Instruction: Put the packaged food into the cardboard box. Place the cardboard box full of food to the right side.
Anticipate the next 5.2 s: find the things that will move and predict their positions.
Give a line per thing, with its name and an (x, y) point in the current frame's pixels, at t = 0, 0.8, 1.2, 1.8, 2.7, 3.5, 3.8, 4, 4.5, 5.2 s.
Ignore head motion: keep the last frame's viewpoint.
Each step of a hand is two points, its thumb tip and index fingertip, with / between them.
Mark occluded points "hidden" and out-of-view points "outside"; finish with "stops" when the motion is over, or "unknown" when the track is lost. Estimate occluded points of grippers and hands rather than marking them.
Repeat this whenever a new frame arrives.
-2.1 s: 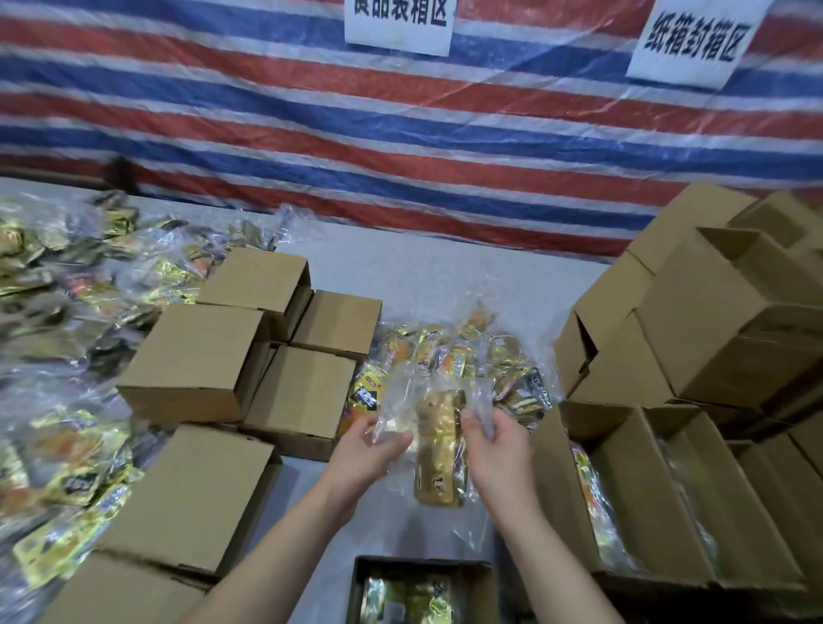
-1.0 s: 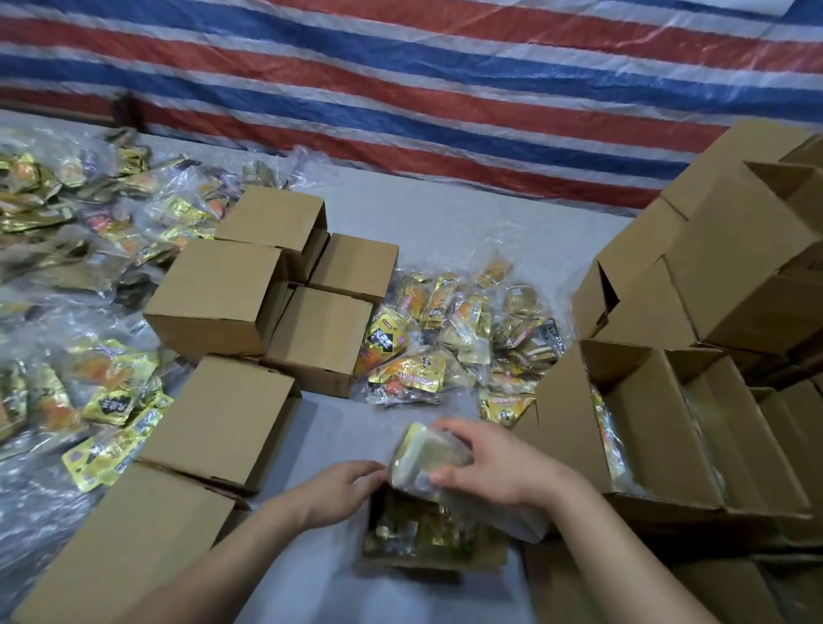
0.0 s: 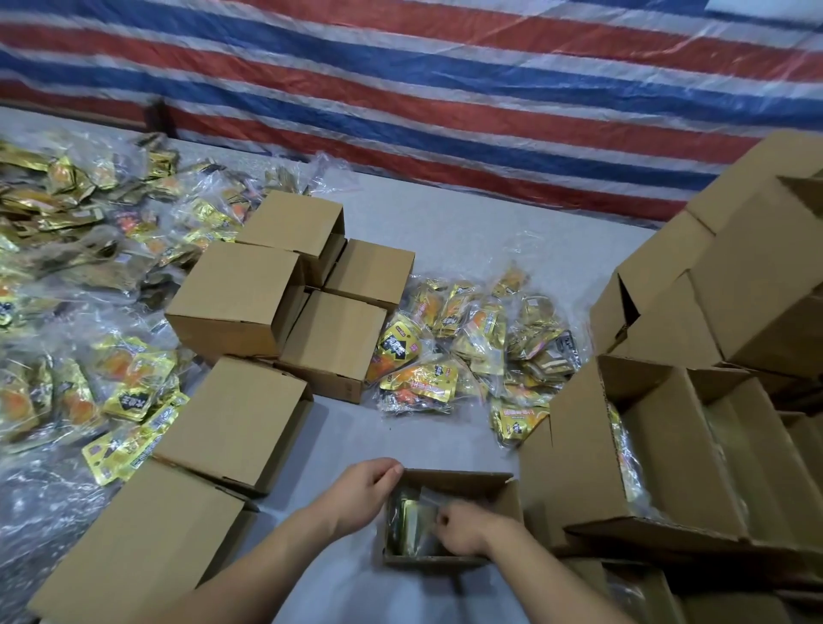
clear bag of gold snack packets: (419, 525) (468, 523) (468, 523) (468, 523) (468, 523) (468, 523) hidden hidden hidden hidden
small brown cardboard box: (450, 518) (432, 510) (454, 496) (463, 540) outside (708, 577) stops
small brown cardboard box: (234, 299) (234, 299) (234, 299) (234, 299) (234, 299) (234, 299) (234, 299) (234, 299) (233, 296) (388, 365)
left hand: (401, 465)/(405, 485) (414, 454)/(406, 449) (456, 462)/(442, 465) (468, 508)/(476, 512) outside (658, 601)/(662, 614) (512, 461)/(519, 483) (429, 391)/(434, 404) (289, 319)/(257, 277) (348, 325)/(375, 322)
right hand: (429, 525)/(436, 541) (462, 487)/(457, 470) (491, 489)/(496, 471) (504, 553)/(501, 546) outside outside (677, 446)/(656, 420) (511, 373)/(511, 357) (399, 327)/(405, 328) (420, 321)/(414, 286)

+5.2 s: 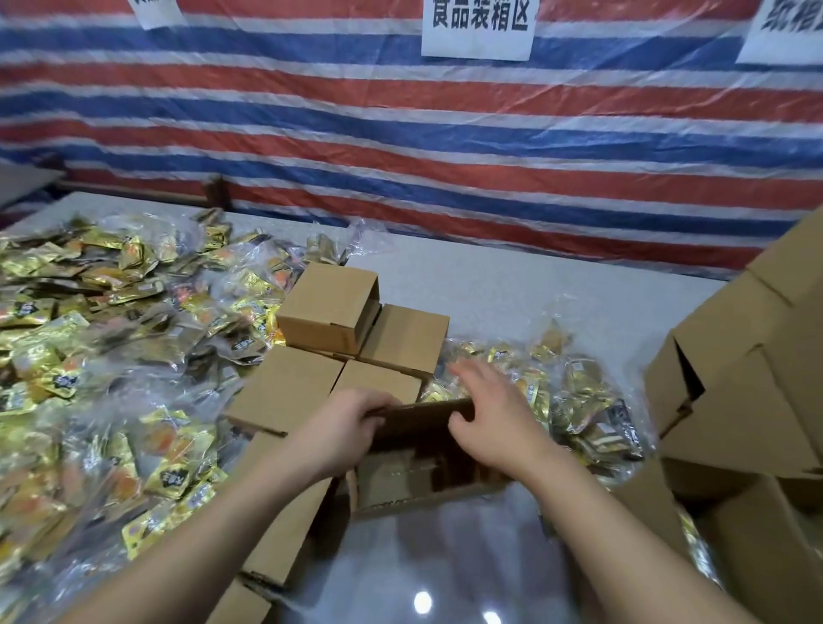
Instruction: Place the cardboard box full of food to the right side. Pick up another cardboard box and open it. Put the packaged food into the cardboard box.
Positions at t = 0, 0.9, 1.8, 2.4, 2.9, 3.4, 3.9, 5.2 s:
small brown cardboard box: (422, 457) (481, 600) (481, 595) (481, 595) (481, 595) (480, 597) (486, 606) (477, 598)
clear bag of gold snack packets: hidden (479, 461) (476, 433) (529, 436) (531, 503) (448, 589) (453, 603) (474, 600)
left hand: (379, 416)/(407, 411) (467, 481)/(469, 442) (497, 446)/(483, 418) (529, 383)/(542, 384) (445, 522)/(446, 503) (432, 539)/(445, 547) (438, 548)/(446, 550) (451, 436)/(440, 398)
right hand: (454, 410)/(447, 370) (490, 538)/(512, 523) (491, 451)/(520, 438) (548, 400)/(515, 385) (510, 507)/(503, 453) (455, 613)/(449, 586) (474, 618)/(455, 588) (499, 484)/(484, 493)

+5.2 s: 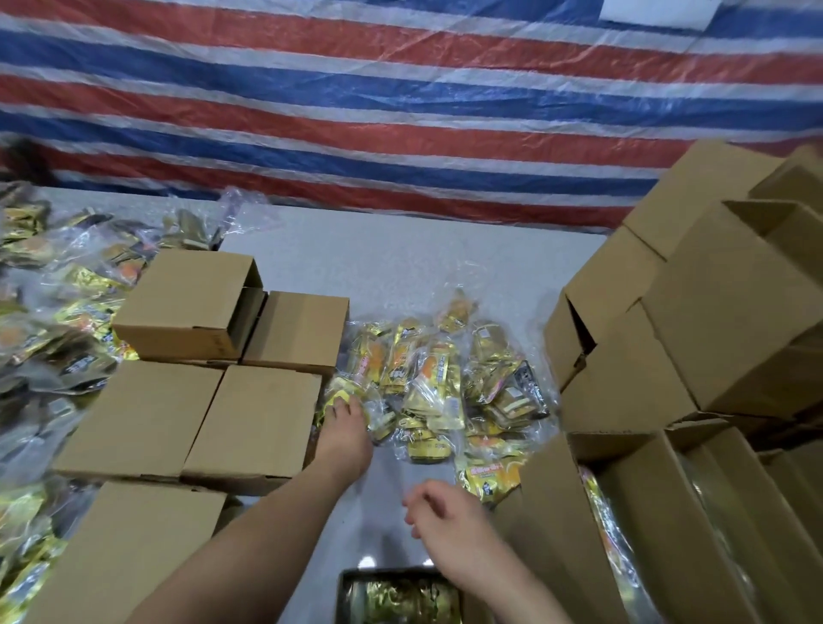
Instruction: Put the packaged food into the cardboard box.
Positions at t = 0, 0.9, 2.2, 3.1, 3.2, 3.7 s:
clear bag of gold snack packets: (343, 401) (367, 435) (425, 538) (387, 599) (383, 597) (412, 549)
left hand: (362, 433)/(347, 393) (363, 418)/(375, 396) (350, 526)/(355, 510) (346, 573)/(359, 547) (346, 571)/(359, 553) (363, 552)/(375, 531)
right hand: (411, 495)/(396, 506) (424, 478)/(412, 487) outside/(394, 531) (392, 620)/outside (395, 618)/outside (411, 587)/(413, 575)

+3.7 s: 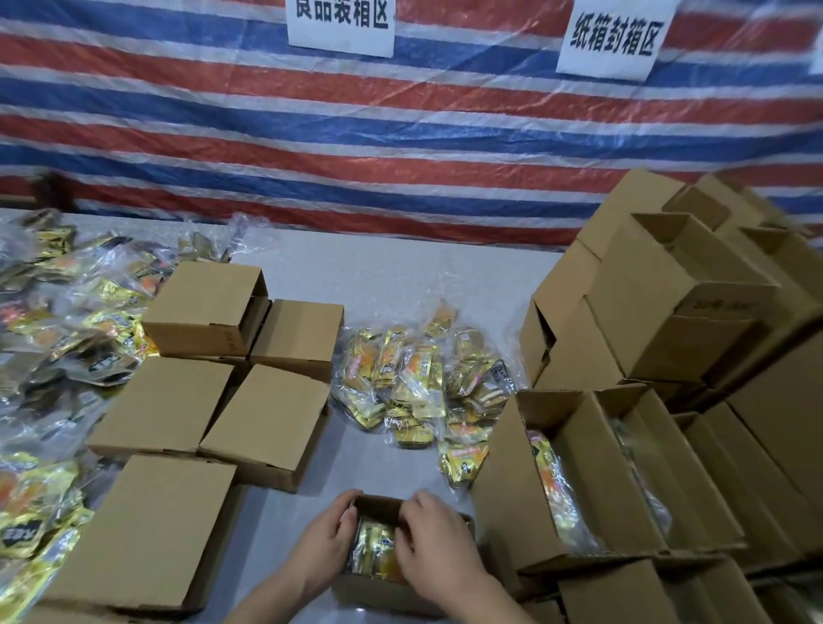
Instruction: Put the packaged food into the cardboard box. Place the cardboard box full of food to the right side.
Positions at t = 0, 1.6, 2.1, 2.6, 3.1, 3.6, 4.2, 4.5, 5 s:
small brown cardboard box: (399, 556) (407, 509) (426, 467) (484, 312) (511, 393) (515, 410) (523, 394) (520, 401) (516, 406)
clear bag of gold snack packets: (468, 432) (468, 432) (468, 432) (468, 432) (468, 432) (437, 452) stops
clear bag of gold snack packets: (463, 462) (471, 414) (447, 408) (434, 428) (417, 453) (402, 422) stops
left hand: (354, 504)/(365, 491) (438, 442)/(475, 432) (415, 448)/(436, 429) (418, 477)/(423, 451) (398, 469)/(394, 464) (409, 458)/(434, 420) (483, 390)/(479, 403) (474, 386)/(474, 391) (457, 357)/(459, 356)
right hand: (394, 527)/(396, 521) (432, 497)/(440, 480) (468, 445)/(463, 423) (526, 282)/(524, 272) (530, 365)/(528, 367) (531, 366)/(531, 373) (548, 350)/(543, 350) (546, 358)/(542, 361) (545, 364)/(538, 364)

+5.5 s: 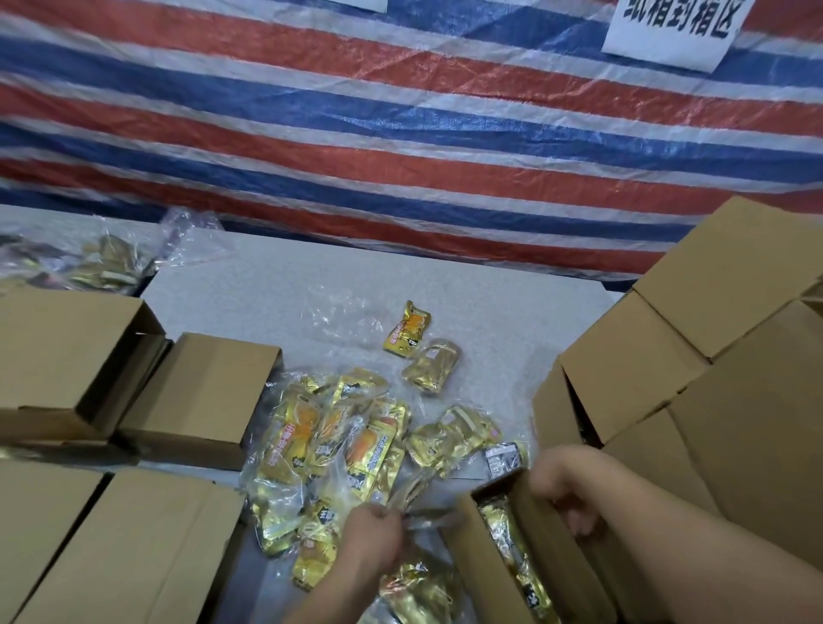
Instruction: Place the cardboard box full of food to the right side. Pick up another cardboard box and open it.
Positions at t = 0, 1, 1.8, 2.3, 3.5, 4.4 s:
small brown cardboard box: (71, 364) (71, 364) (71, 364) (71, 364) outside outside
clear bag of gold snack packets: (414, 585) (414, 585) (414, 585) (414, 585) hidden (392, 575)
clear bag of gold snack packets: (418, 512) (427, 590) stops
clear bag with dark snack packets: (504, 459) (491, 468) (426, 462) (424, 506) stops
left hand: (394, 509)/(405, 533) (529, 557)/(448, 500) (414, 553)/(416, 542) (90, 506)/(44, 466) outside outside/(349, 583)
right hand: (551, 495)/(561, 502) (488, 468)/(500, 463) (433, 461)/(431, 452) (325, 497)/(323, 469) outside outside

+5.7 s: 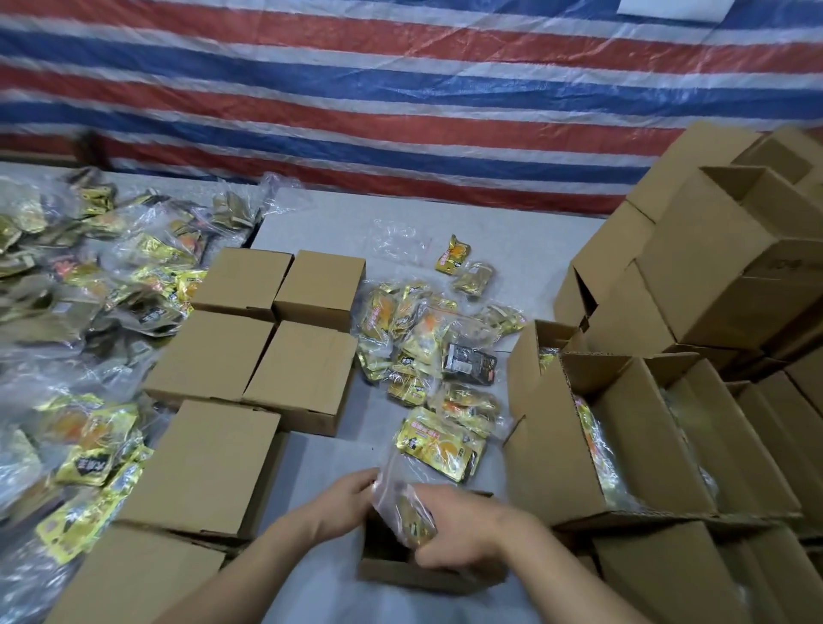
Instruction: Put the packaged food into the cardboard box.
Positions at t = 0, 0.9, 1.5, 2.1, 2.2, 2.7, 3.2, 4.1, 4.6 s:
small brown cardboard box: (428, 547) (439, 534) (436, 502) (431, 492) (429, 489) (445, 496) (445, 496) (429, 530) (432, 529)
clear bag of gold snack packets: (409, 512) (426, 530) (428, 503) (428, 503) (428, 503) hidden hidden hidden hidden
clear bag of gold snack packets: (438, 446) (438, 446) (445, 450) (423, 456) (416, 439) (437, 355) (469, 370) (403, 507) (404, 533)
left hand: (387, 486)/(397, 493) (400, 475)/(406, 489) (422, 477)/(451, 422) (410, 467)/(406, 435) (413, 459)/(404, 428) (458, 355)/(456, 333) (473, 315)/(501, 332) (377, 474)/(389, 487) (385, 480)/(393, 489)
right hand: (417, 549)/(403, 518) (394, 528)/(392, 543) (454, 468)/(458, 488) (459, 469)/(460, 489) (458, 469)/(459, 485) (461, 322)/(437, 328) (481, 322)/(451, 327) (403, 526)/(406, 513) (399, 550)/(392, 512)

